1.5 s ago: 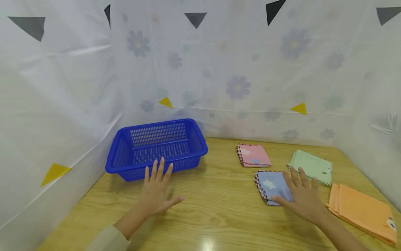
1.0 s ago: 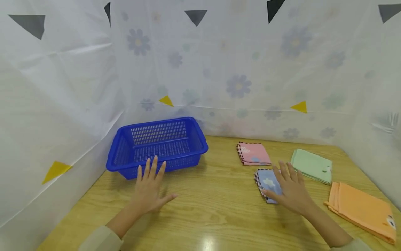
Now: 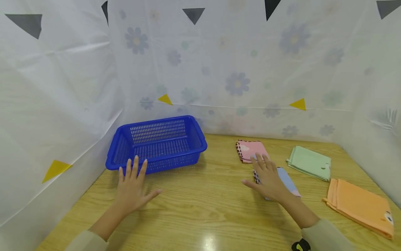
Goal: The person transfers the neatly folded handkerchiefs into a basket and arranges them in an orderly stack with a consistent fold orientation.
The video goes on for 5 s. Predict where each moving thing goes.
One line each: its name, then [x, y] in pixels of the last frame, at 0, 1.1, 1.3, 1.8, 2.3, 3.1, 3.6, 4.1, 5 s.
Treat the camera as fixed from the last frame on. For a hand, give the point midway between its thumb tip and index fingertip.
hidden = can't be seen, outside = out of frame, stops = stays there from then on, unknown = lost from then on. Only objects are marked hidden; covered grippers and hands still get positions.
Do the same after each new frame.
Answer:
left hand: [156, 175] [146, 170] [145, 169] [141, 168] [138, 167] stops
right hand: [248, 168] [225, 161] unknown

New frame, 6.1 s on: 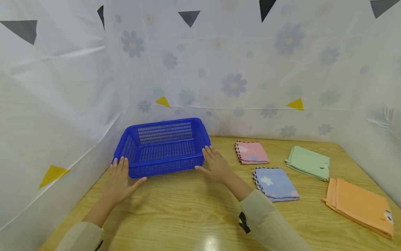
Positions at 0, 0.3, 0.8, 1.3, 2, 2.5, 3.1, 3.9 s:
blue plastic basket: [162, 148] [162, 148] [164, 148] [164, 147] [166, 147] [168, 147] [171, 147] [175, 146]

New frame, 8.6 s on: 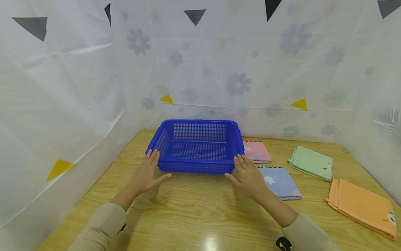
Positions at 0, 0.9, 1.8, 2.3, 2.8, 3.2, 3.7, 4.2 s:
left hand: [166, 164] [166, 164] [168, 148] unknown

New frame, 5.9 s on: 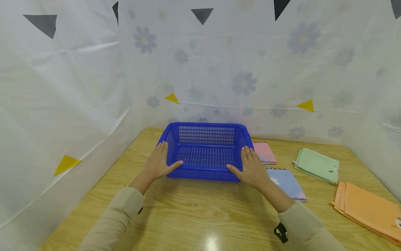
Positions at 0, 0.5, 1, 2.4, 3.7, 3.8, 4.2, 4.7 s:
blue plastic basket: [205, 152] [206, 152] hidden [209, 158] [212, 161] [211, 161] [213, 162] [214, 164]

